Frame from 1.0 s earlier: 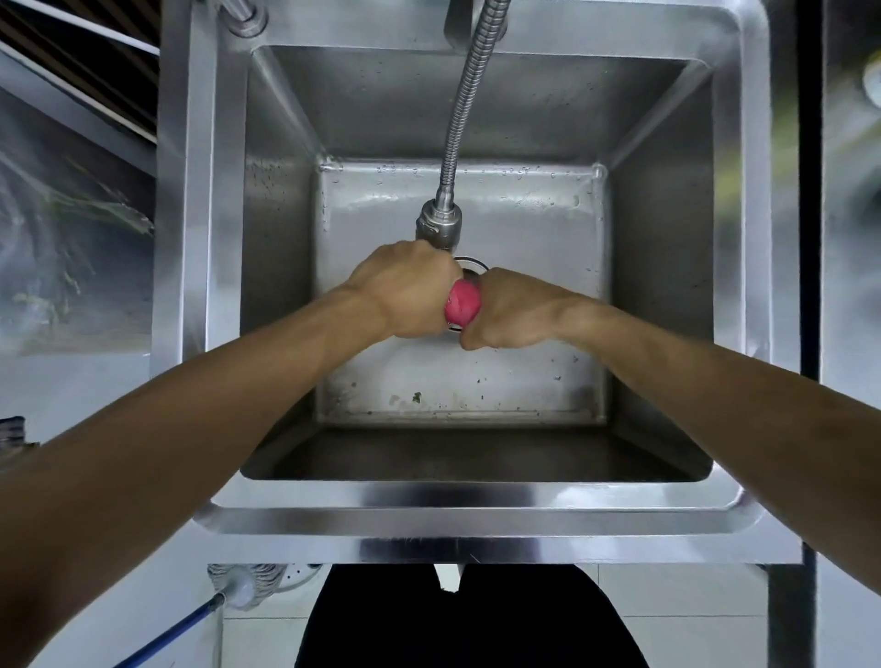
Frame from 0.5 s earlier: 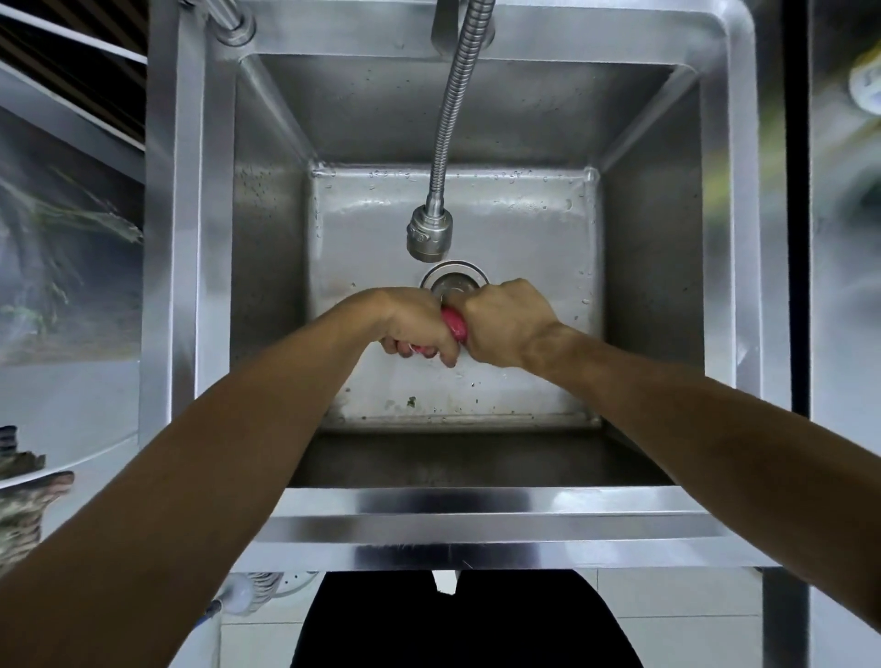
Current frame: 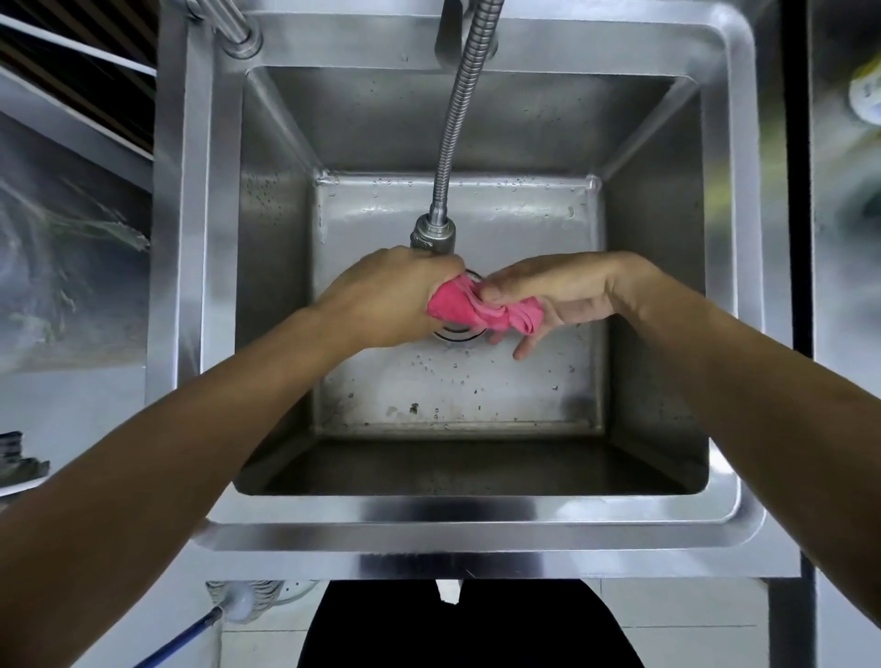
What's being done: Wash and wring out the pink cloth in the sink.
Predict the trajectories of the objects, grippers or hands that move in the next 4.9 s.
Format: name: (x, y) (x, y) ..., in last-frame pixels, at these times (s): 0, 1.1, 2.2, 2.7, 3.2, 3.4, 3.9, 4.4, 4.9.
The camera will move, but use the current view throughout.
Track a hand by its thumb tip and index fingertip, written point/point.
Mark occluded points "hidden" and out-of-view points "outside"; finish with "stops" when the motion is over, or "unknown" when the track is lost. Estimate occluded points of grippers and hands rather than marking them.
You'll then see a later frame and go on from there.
pink cloth: (475, 307) (460, 313) (454, 326) (456, 324) (458, 328) (460, 330) (457, 328) (460, 318) (446, 376)
left hand: (448, 313)/(453, 290) (447, 343)/(438, 334) (421, 324)/(424, 316) (435, 344)/(430, 336) (432, 358)/(424, 351) (433, 364)/(426, 353) (451, 360)/(442, 352) (477, 356)/(438, 283) (464, 313)/(453, 369)
right hand: (478, 305)/(463, 318) (469, 327)/(455, 303) (460, 354)/(462, 347) (471, 335)/(463, 317) (465, 338)/(467, 323) (464, 341)/(468, 325) (458, 359)/(464, 317) (500, 279)/(509, 324) (476, 316)/(472, 308)

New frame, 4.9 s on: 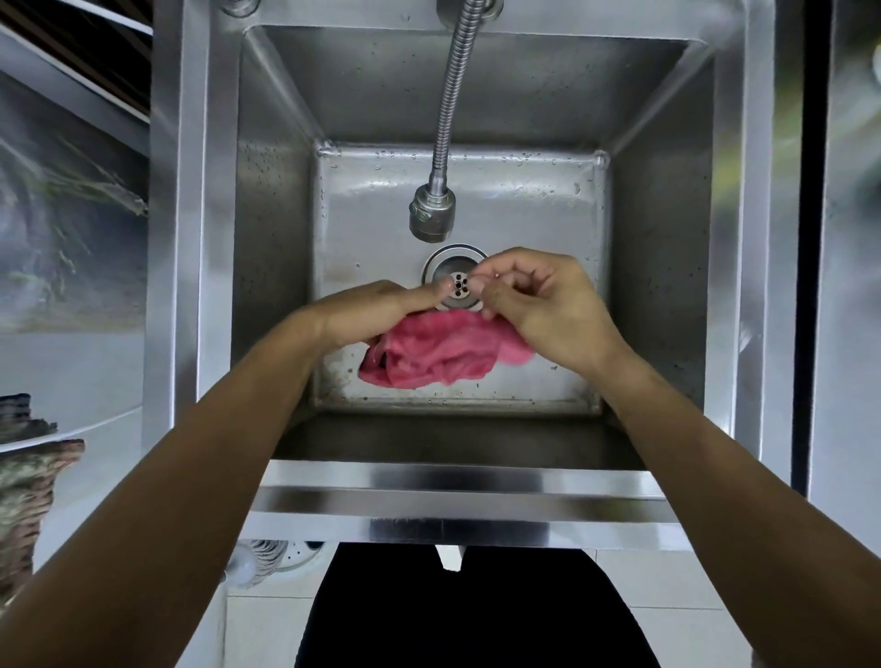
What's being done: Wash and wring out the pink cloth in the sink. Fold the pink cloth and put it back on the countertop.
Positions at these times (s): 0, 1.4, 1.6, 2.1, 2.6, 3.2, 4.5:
pink cloth: (440, 347) (470, 268) (478, 264) (589, 446) outside outside outside
left hand: (460, 283)/(449, 341) (455, 287)/(443, 248) (453, 268)/(449, 226) (625, 368)/(710, 347) outside outside outside
right hand: (471, 287)/(468, 279) (494, 285)/(505, 272) (518, 277)/(529, 235) (704, 464)/(722, 389) outside outside outside

